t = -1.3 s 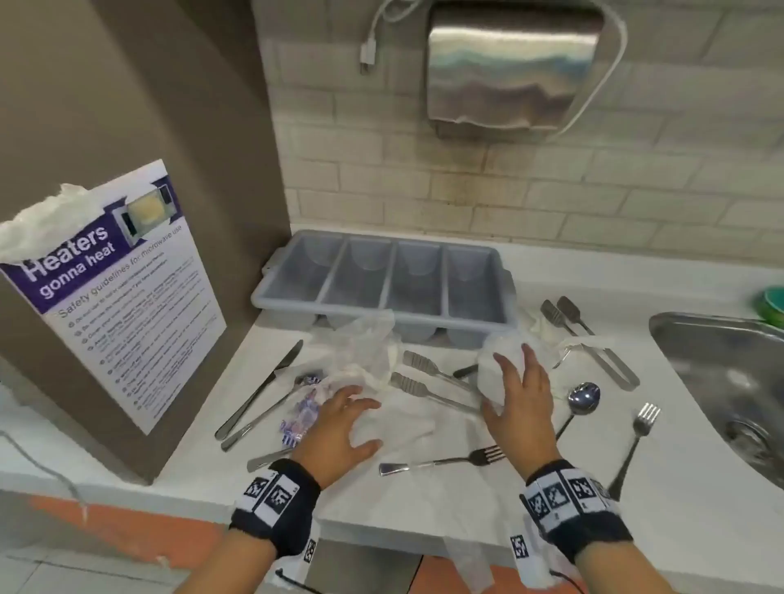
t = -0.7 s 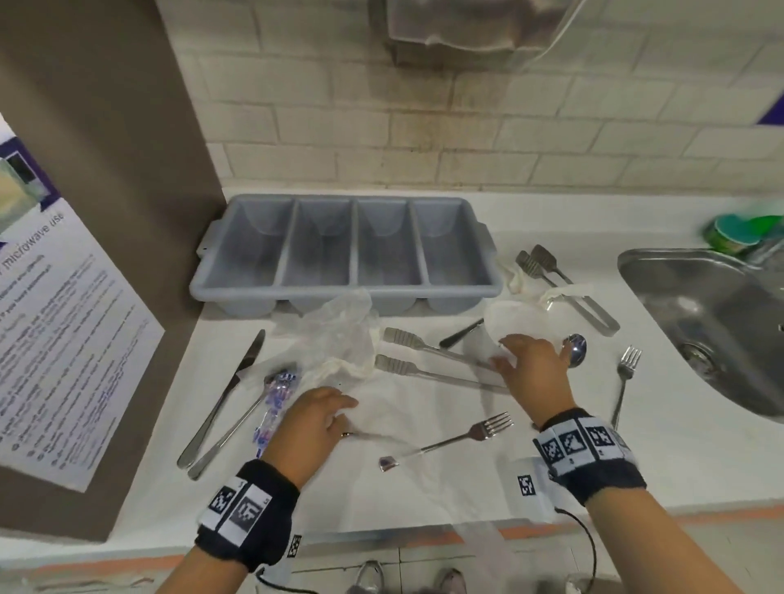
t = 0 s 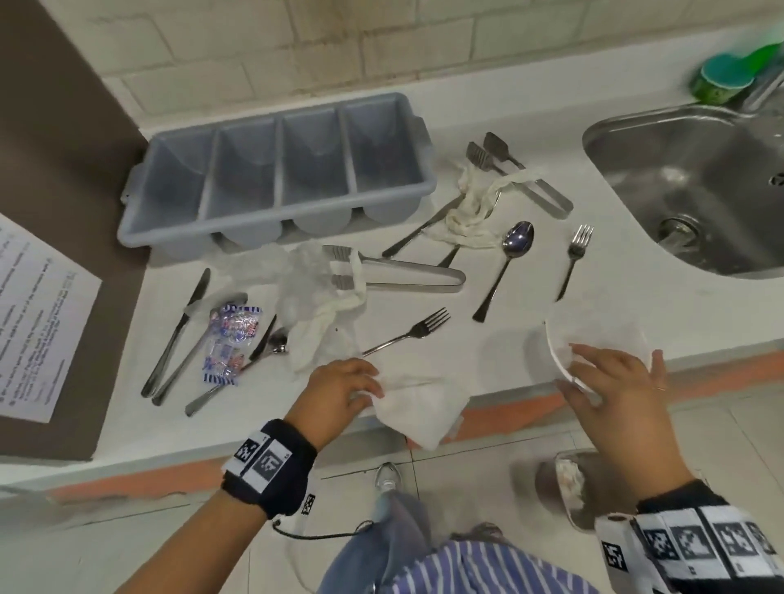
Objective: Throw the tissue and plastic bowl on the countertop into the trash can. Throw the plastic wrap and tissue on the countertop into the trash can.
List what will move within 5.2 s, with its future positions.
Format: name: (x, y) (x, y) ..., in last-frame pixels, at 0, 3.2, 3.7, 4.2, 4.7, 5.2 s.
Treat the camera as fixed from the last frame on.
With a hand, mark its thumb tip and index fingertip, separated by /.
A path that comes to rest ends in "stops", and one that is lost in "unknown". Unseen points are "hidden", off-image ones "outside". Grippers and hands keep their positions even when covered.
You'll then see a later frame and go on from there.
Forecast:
blue and red printed plastic wrapper: (230, 343) (230, 343) (242, 329) (237, 336) (272, 272) (283, 267)
clear plastic wrap with tissue: (314, 300) (314, 300) (293, 287) (325, 219) (369, 238) (438, 257)
left hand: (373, 400)/(385, 404) (289, 422)/(301, 412) (214, 345)/(212, 319) (207, 358)/(205, 333) (248, 277)/(248, 277) (253, 273)/(258, 275)
right hand: (560, 387)/(558, 384) (492, 429)/(510, 431) (308, 342)/(300, 297) (355, 251)/(331, 231) (387, 269)/(382, 253) (450, 290)/(444, 273)

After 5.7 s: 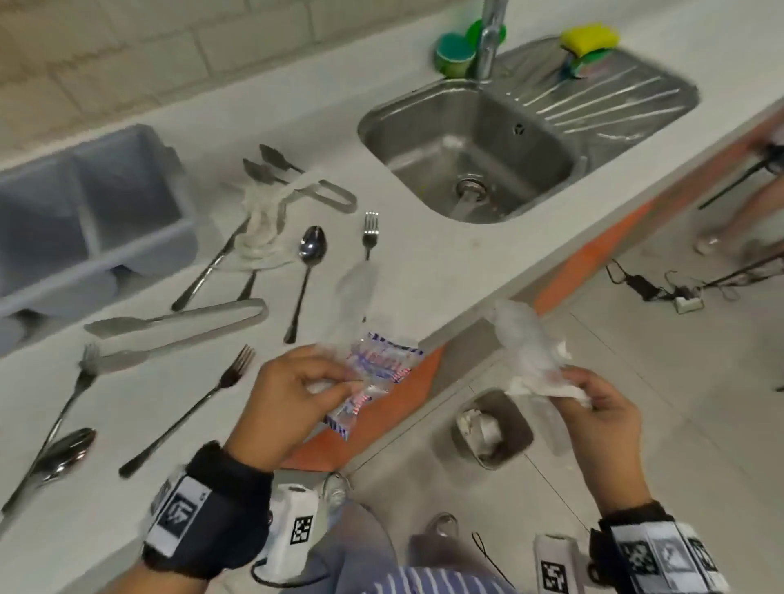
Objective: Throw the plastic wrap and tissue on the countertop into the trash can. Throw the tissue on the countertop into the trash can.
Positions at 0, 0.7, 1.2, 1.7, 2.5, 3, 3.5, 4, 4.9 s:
blue and red printed plastic wrapper: (372, 372) (511, 440) (506, 422) hidden hidden hidden hidden hidden hidden
clear plastic wrap with tissue: (534, 355) (600, 494) (553, 480) (520, 454) (482, 425) stops
left hand: (362, 393)/(368, 386) (502, 439)/(496, 434) (486, 424)/(478, 415) unknown
right hand: (542, 392)/(547, 380) (586, 521)/(598, 507) (545, 509)/(554, 488) unknown

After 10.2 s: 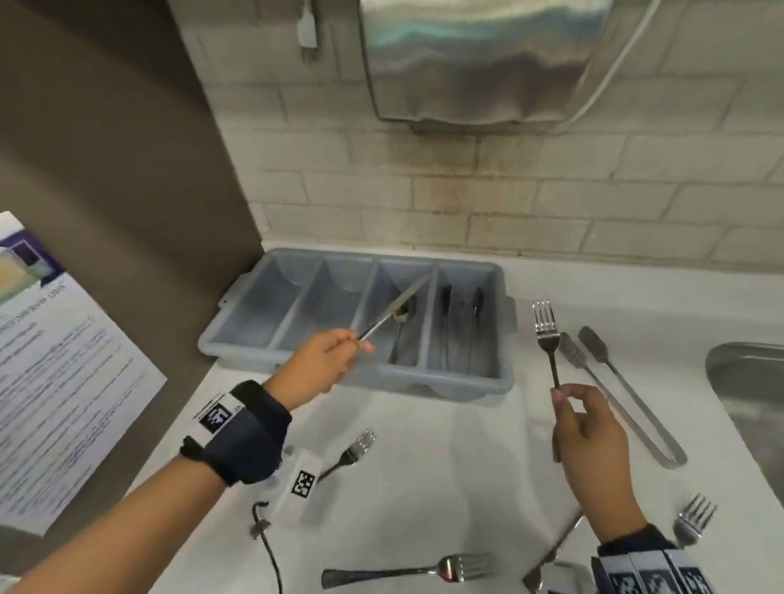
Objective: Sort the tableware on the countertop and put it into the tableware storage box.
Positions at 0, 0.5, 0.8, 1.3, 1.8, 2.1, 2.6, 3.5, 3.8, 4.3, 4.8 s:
metal table knife: (390, 311) (339, 314) stops
metal fork: (554, 374) (451, 359) (339, 299) (265, 328) (250, 317) (250, 317) (250, 317) hidden hidden hidden hidden
metal spoon: (235, 461) (235, 461) (235, 461) (235, 461) (217, 465) (223, 466) (157, 421) (257, 313) (384, 311) hidden hidden
metal fork: (331, 469) (331, 469) (331, 469) (331, 469) (331, 469) (328, 486) (269, 361) hidden hidden hidden hidden
round metal spoon: (564, 539) (564, 539) (564, 539) (564, 539) (564, 539) (564, 539) (564, 539) (564, 539) (564, 539) (564, 539) (573, 524)
metal fork: (686, 529) (686, 529) (686, 529) (686, 529) (686, 529) (686, 529) (686, 529) (686, 529) (686, 529) (686, 529) (666, 566)
left hand: (363, 343)/(371, 355) (335, 337)/(337, 331) (282, 347)/(304, 335) (144, 467)/(164, 451) (211, 474)/(222, 458) (219, 470)/(226, 468) (165, 430)/(171, 430) (250, 342)/(267, 313) (382, 321)/(390, 323) (410, 326)/(419, 303) (582, 535)/(561, 514)
right hand: (556, 393)/(552, 397) (456, 385)/(447, 389) (345, 314)/(339, 306) (240, 321)/(254, 318) (285, 427)/(308, 445) (321, 473)/(335, 493) (255, 347)/(247, 353) (339, 362)/(333, 360) (460, 451)/(444, 447) (612, 535)/(611, 529) (662, 579)/(670, 588)

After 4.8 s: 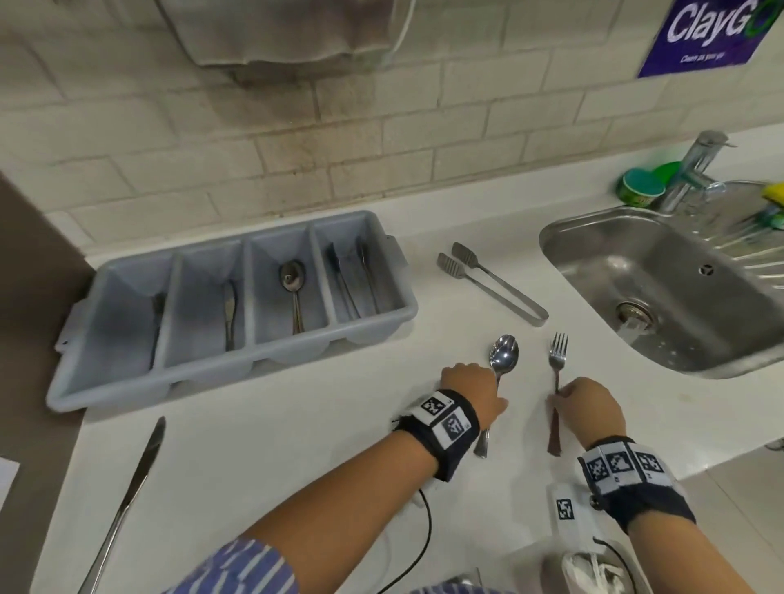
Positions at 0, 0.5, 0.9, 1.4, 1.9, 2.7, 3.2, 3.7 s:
round metal spoon: (495, 392) (493, 355) (271, 278) (273, 290) hidden hidden hidden hidden
metal fork: (556, 392) (534, 308) (414, 272) (272, 283) (143, 348) hidden hidden hidden
metal table knife: (125, 505) (125, 505) (125, 505) (125, 505) (99, 510) (168, 450) (219, 313) (202, 322)
metal fork: (406, 493) (406, 493) (406, 493) (406, 493) (406, 493) (406, 493) (405, 474) (384, 436)
left hand: (503, 396)/(484, 391) (486, 373)/(487, 385) (263, 301)/(269, 287) (292, 315)/(298, 314) (84, 529)/(92, 509) (153, 501)/(134, 538) (213, 329)/(212, 333) (179, 383)/(203, 369)
right hand: (556, 400)/(562, 403) (546, 322)/(546, 318) (431, 285)/(424, 275) (289, 301)/(265, 284) (115, 332)/(126, 338) (348, 435)/(357, 443) (384, 476)/(393, 482) (394, 464)/(390, 451)

